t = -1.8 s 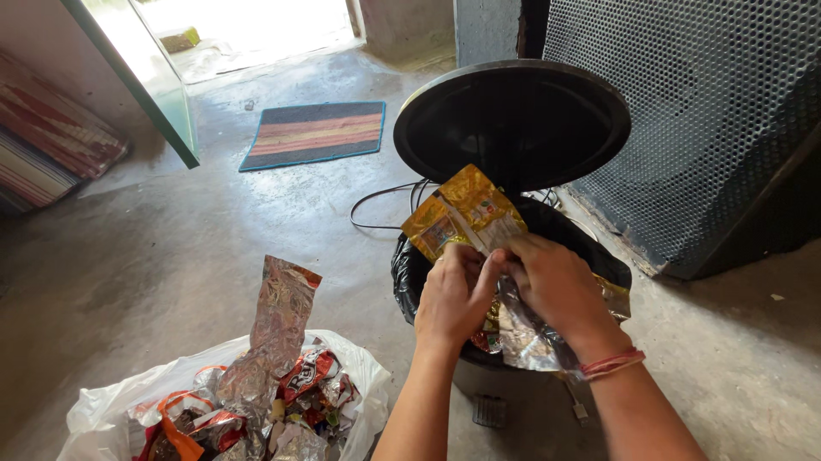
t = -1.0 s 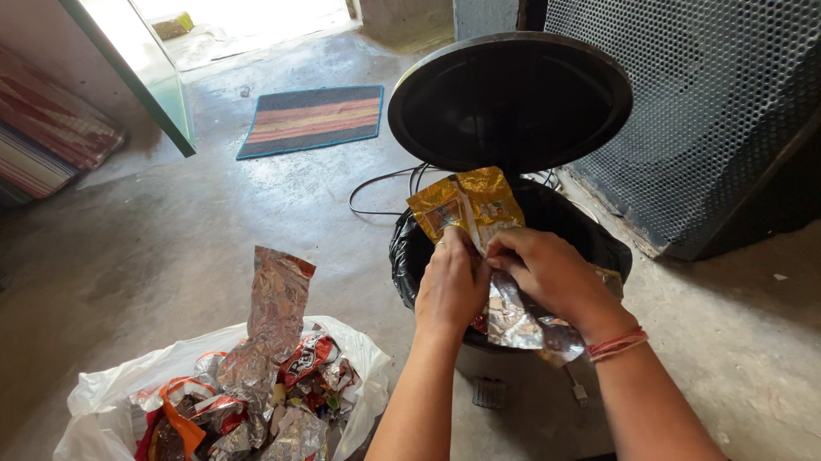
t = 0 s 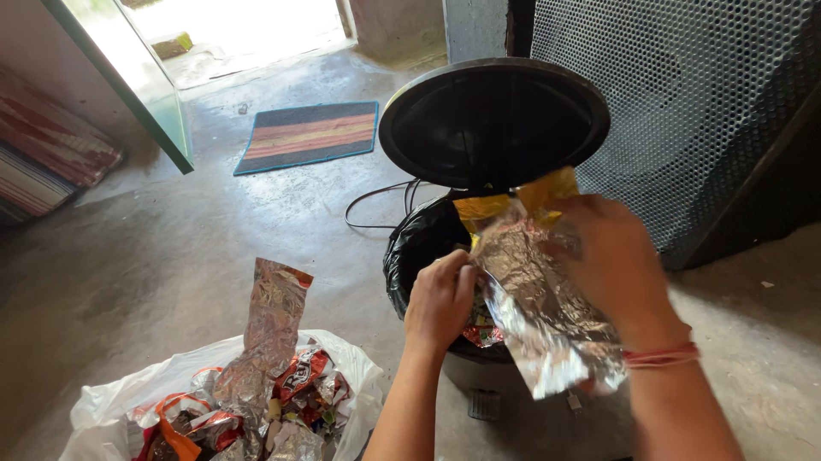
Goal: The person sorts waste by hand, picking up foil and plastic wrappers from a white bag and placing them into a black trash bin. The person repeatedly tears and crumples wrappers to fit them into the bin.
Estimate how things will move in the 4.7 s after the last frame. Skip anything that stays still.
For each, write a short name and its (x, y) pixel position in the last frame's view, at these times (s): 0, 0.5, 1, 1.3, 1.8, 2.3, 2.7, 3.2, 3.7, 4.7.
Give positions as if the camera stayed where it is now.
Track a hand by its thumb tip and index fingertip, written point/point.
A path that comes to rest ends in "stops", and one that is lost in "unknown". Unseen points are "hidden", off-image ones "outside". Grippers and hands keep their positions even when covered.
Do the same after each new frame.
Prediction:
yellow and silver foil snack wrapper: (536, 284) (525, 295) (528, 304) (532, 300) (563, 281) (563, 281) (555, 288) (545, 311) (532, 329) (556, 304)
left hand: (467, 263)/(469, 267) (482, 260)/(457, 265) (467, 256)/(449, 255) (470, 257)/(452, 259) (461, 255)/(459, 256) (441, 246)/(439, 258) (461, 248)/(431, 217) (472, 254)/(468, 246) (472, 262)/(471, 257) (470, 261)/(473, 260)
right hand: (545, 243)/(555, 204) (520, 253)/(518, 244) (522, 260)/(522, 250) (524, 261)/(524, 254) (610, 211)/(612, 207) (628, 209)/(635, 212) (585, 232)/(583, 224) (529, 274)/(525, 248) (484, 266)/(486, 250) (592, 200)/(597, 200)

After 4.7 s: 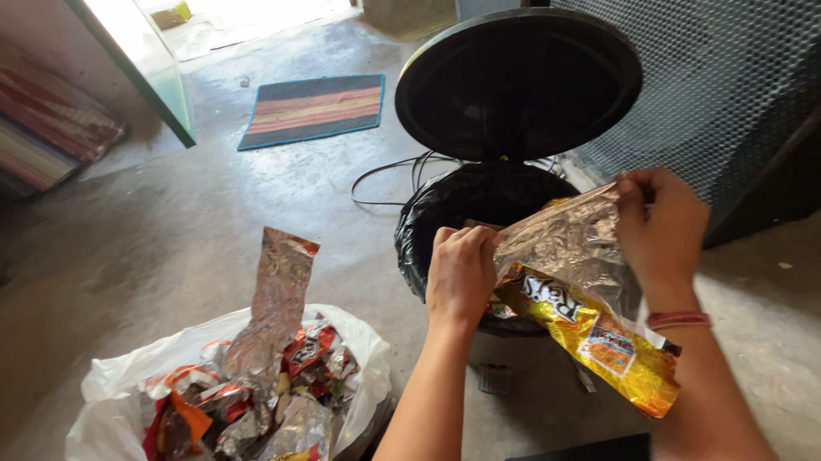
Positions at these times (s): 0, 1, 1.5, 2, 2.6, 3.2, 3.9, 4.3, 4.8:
yellow and silver foil snack wrapper: (580, 284) (570, 249) (564, 172) (526, 196) (486, 239) (501, 240) (457, 243) stops
left hand: (491, 238)/(494, 237) (467, 223)/(463, 221) (512, 239)/(493, 183) (480, 247)/(413, 189) (351, 266)/(365, 284) (405, 280)/(412, 286) (408, 299)/(419, 289) (416, 301)/(411, 286) (418, 301)/(413, 281)
right hand: (624, 177)/(629, 177) (609, 222)/(627, 205) (660, 158)/(672, 160) (630, 166)/(616, 144) (613, 210)/(607, 204) (519, 265)/(520, 215) (434, 317)/(432, 282) (457, 300)/(456, 295) (472, 287)/(469, 295)

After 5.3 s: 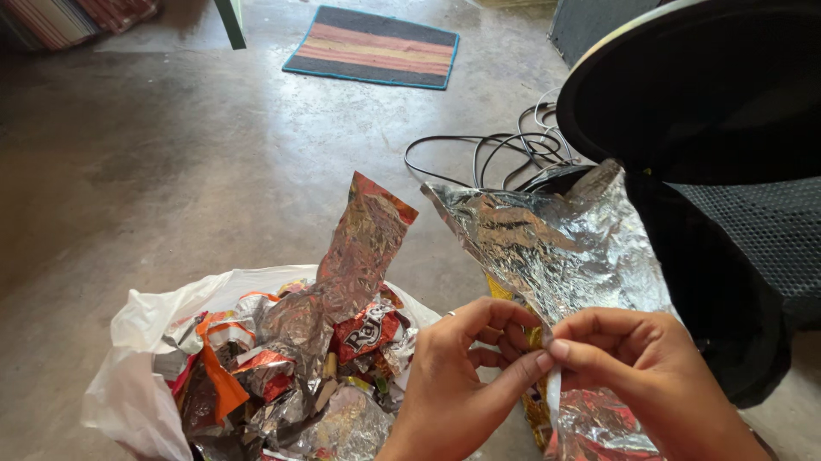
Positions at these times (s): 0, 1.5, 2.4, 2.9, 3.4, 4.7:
yellow and silver foil snack wrapper: (577, 282) (599, 286) (617, 281) (619, 281) (577, 286) (523, 255)
left hand: (547, 360)/(531, 329) (528, 355)/(524, 344) (550, 355)/(544, 336) (554, 368)/(540, 323) (457, 290)/(459, 288) (386, 257)/(384, 256)
right hand: (565, 348)/(556, 344) (550, 356)/(540, 339) (570, 327)/(557, 316) (578, 315)/(562, 303) (660, 285)/(671, 259) (677, 344)/(661, 328)

